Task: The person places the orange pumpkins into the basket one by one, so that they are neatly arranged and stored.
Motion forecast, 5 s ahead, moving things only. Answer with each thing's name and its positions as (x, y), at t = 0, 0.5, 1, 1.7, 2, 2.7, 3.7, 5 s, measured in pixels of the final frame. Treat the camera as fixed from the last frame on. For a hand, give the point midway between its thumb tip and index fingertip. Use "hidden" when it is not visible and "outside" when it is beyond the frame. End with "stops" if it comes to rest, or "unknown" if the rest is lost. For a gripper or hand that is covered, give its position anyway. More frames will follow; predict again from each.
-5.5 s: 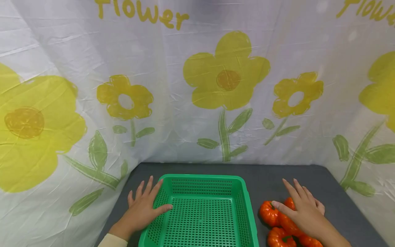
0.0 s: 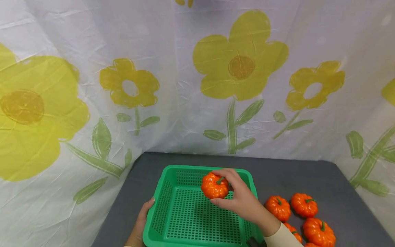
small orange pumpkin: (215, 186) (204, 183) (194, 183) (183, 181) (178, 181) (178, 189) (178, 194) (180, 194)
right hand: (208, 185) (196, 183) (185, 182) (175, 180) (171, 181) (171, 188) (171, 192) (178, 175)

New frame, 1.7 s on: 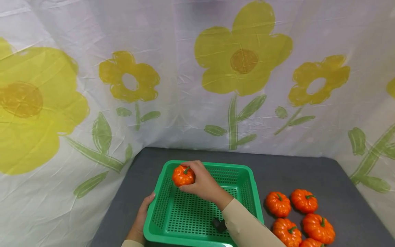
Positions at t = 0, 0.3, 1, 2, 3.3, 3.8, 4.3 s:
small orange pumpkin: (184, 176) (179, 177) (178, 184) (179, 189) stops
right hand: (176, 176) (172, 176) (171, 184) (171, 187) (179, 171) (186, 167) (195, 164)

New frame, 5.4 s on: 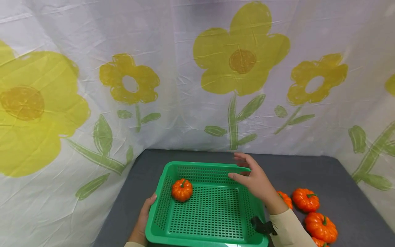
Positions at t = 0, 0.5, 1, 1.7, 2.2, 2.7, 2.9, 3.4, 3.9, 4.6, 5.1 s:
small orange pumpkin: (285, 200) (285, 200) (285, 200) (285, 200) (285, 200) (277, 203) (277, 203) (278, 200) (280, 195) (274, 188) (263, 181)
right hand: (227, 163) (245, 163) (261, 171) (270, 181) (270, 187) (266, 194) (266, 195) (267, 193) (270, 189) (265, 181) (254, 175)

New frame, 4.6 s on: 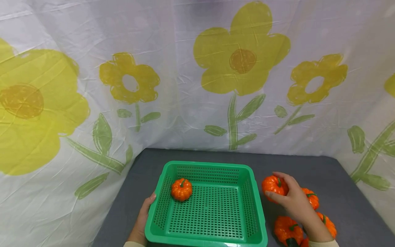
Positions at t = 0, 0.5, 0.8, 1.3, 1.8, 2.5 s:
small orange pumpkin: (274, 187) (263, 180) (255, 178) (238, 181) (226, 180) (213, 178)
right hand: (265, 180) (254, 175) (245, 174) (228, 178) (215, 179) (202, 176)

